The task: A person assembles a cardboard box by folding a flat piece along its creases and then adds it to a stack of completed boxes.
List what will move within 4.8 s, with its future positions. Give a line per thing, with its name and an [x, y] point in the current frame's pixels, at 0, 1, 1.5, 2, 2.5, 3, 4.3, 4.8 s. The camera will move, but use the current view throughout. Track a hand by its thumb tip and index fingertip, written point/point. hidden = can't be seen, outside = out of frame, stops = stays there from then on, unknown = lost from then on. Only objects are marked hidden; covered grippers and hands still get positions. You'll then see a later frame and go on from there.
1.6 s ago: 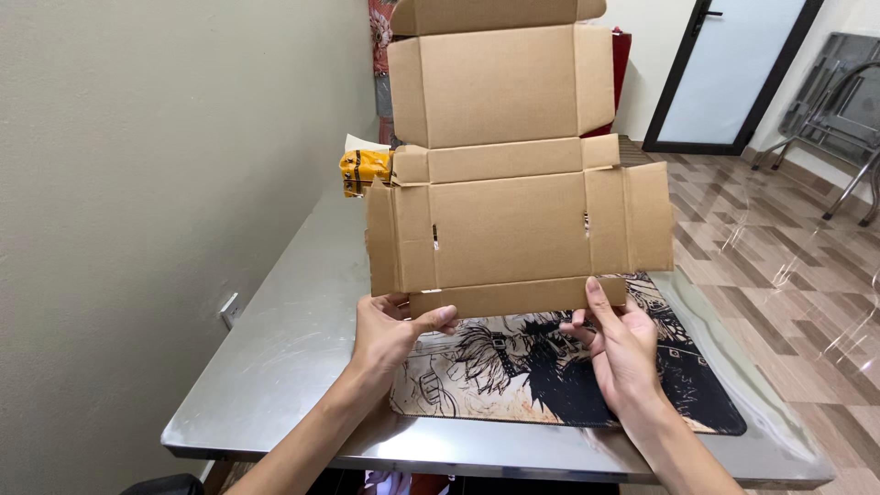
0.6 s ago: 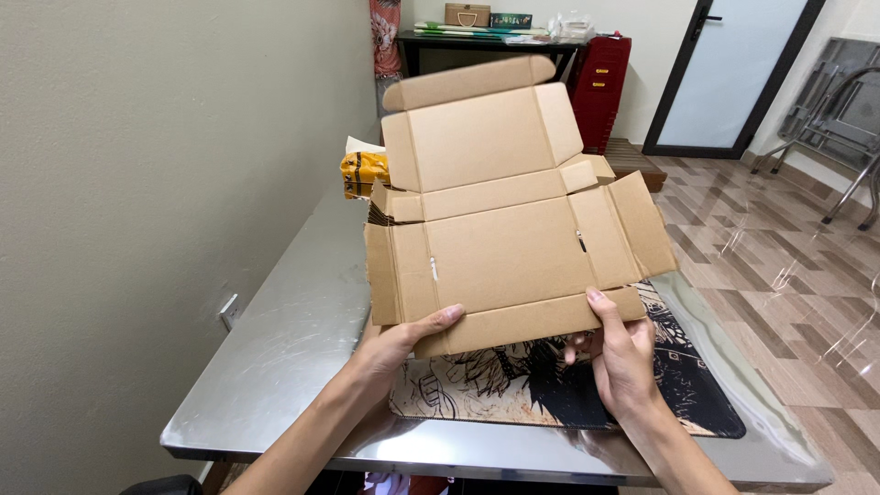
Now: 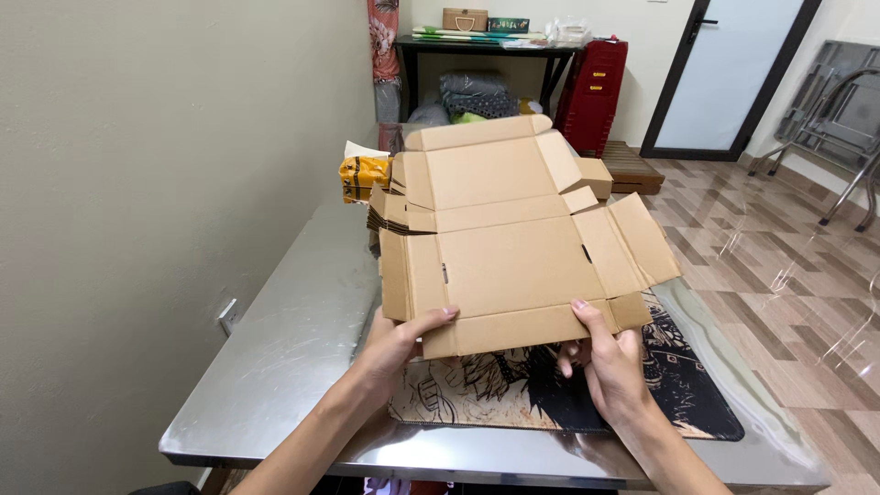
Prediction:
flat brown cardboard box blank: [503, 224] [528, 207] [559, 193] [566, 188] [568, 194] [559, 196] [468, 200] [444, 219]
left hand: [455, 313]/[446, 289] [466, 315]/[472, 311] [473, 319]/[472, 344] [477, 323]/[427, 359] [468, 318]/[472, 326] [461, 313]/[463, 312] [466, 309]/[472, 334] [441, 292]/[447, 290]
right hand: [574, 304]/[575, 304] [558, 310]/[558, 310] [553, 318]/[556, 339] [546, 323]/[558, 354] [538, 327]/[553, 357] [522, 348]/[526, 363] [555, 310]/[547, 324] [548, 315]/[550, 343]

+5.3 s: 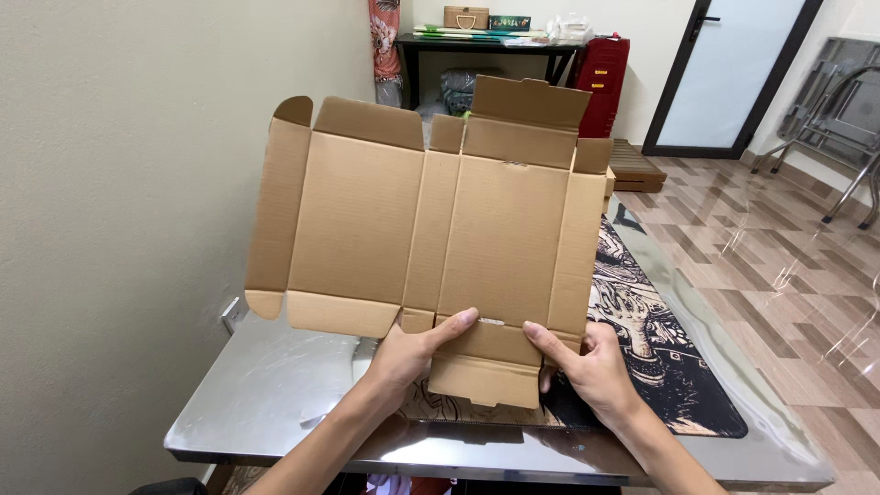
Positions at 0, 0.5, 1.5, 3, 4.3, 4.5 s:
flat brown cardboard box blank: [437, 231] [461, 220] [520, 216] [551, 227] [545, 214] [538, 206]
left hand: [474, 313]/[467, 297] [458, 301]/[465, 316] [458, 302]/[465, 304] [493, 353]/[484, 313] [507, 375]/[503, 329] [496, 361]/[492, 328]
right hand: [529, 330]/[534, 353] [546, 318]/[547, 313] [600, 290]/[596, 296] [580, 302]/[575, 309] [569, 309]/[565, 301] [539, 328]/[538, 344]

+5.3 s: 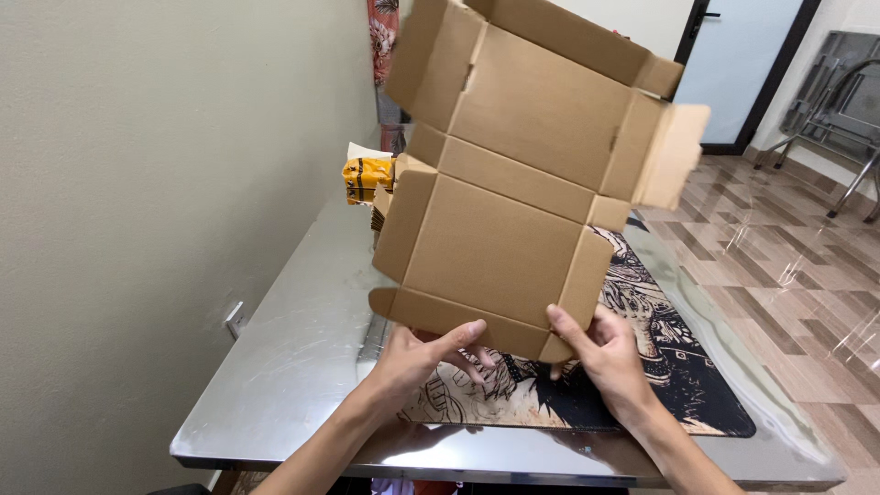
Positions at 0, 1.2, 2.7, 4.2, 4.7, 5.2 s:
flat brown cardboard box blank: [514, 175] [495, 171] [503, 178] [513, 183] [516, 182] [500, 171]
left hand: [486, 326]/[490, 332] [462, 303]/[464, 317] [472, 314]/[478, 325] [466, 313]/[469, 314] [469, 314]/[472, 316] [463, 310]/[464, 323]
right hand: [553, 315]/[548, 315] [588, 294]/[584, 302] [571, 306]/[570, 313] unknown

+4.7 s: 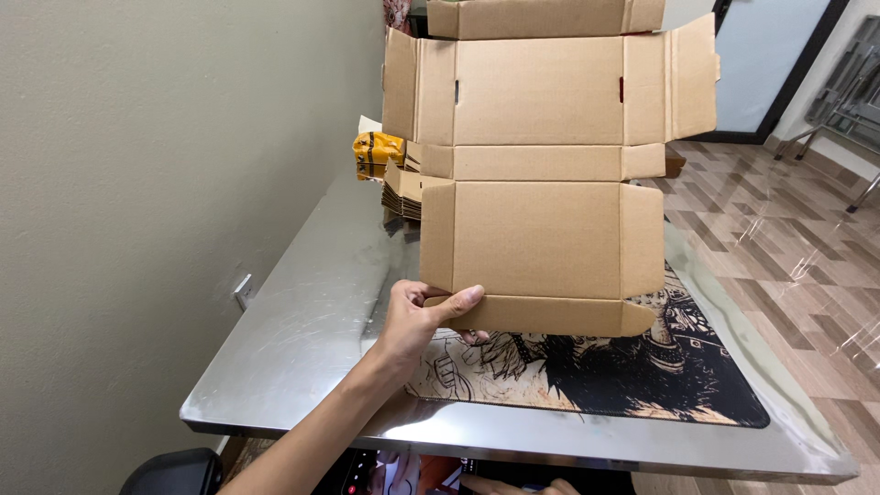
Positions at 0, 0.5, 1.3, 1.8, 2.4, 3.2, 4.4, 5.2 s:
flat brown cardboard box blank: [538, 157] [521, 145] [516, 149] [536, 161] [546, 156] [541, 146] [535, 161] [511, 181]
left hand: [482, 293]/[484, 295] [476, 288]/[476, 302] [480, 291]/[478, 287] [478, 289]/[474, 299] [460, 267]/[486, 297] [466, 274]/[473, 306] [466, 284]/[438, 314] [497, 314]/[495, 318]

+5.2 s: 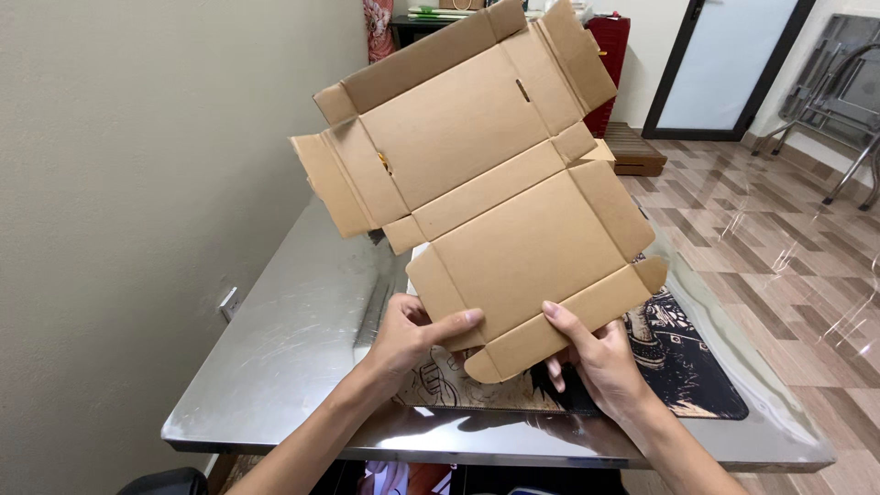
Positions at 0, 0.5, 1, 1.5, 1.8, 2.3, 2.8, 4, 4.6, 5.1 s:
flat brown cardboard box blank: [487, 186] [456, 215] [453, 201] [440, 192] [432, 192] [418, 217] [461, 233] [532, 219] [546, 230] [540, 227]
left hand: [477, 317]/[476, 321] [481, 324]/[470, 291] [483, 323]/[473, 297] [480, 315]/[468, 300] [480, 314]/[463, 319] [479, 312]/[483, 334] [414, 315]/[462, 326] [440, 288]/[438, 282] [475, 327]/[470, 297] [478, 323]/[473, 300]
right hand: [545, 309]/[548, 319] [553, 302]/[545, 311] [525, 332]/[524, 355] [514, 336]/[516, 371] [534, 310]/[539, 343] [548, 296]/[548, 334] [604, 281]/[600, 285] [630, 279]/[622, 304] [613, 280]/[613, 302] [571, 292]/[561, 299]

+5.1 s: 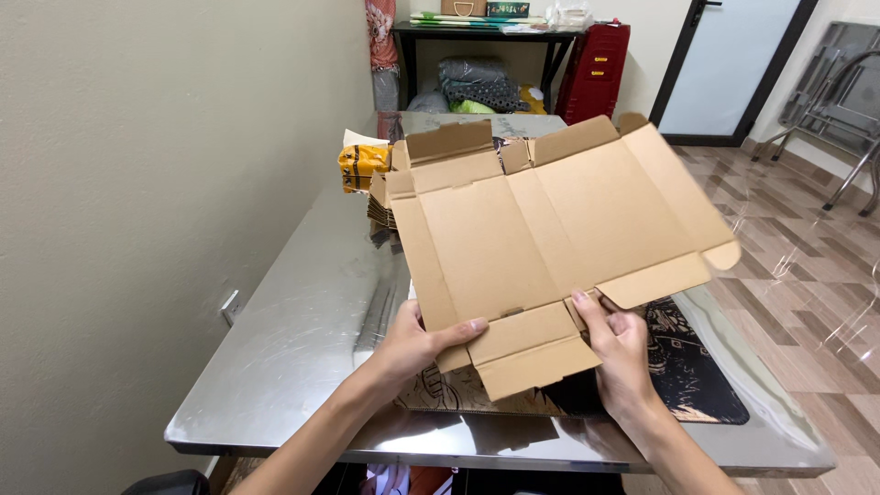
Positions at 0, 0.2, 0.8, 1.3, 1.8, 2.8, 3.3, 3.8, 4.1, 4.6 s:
flat brown cardboard box blank: [543, 231] [538, 235] [538, 221] [506, 203] [520, 201] [529, 198] [524, 203] [525, 189] [511, 182] [496, 183]
left hand: [482, 326]/[477, 303] [487, 332]/[478, 303] [475, 320]/[458, 301] [497, 331]/[493, 320] [503, 364]/[499, 335] [505, 363]/[498, 352] [503, 360]/[500, 340] [489, 330]/[482, 296] [495, 341]/[486, 315] [468, 304]/[451, 273]
right hand: [575, 295]/[564, 302] [572, 299]/[561, 304] [549, 310]/[549, 313] [563, 299]/[554, 300] [551, 306]/[550, 315] [543, 319]/[542, 319] [532, 332]/[531, 333] [536, 321]/[540, 320] [551, 311]/[553, 312] [519, 335]/[534, 361]

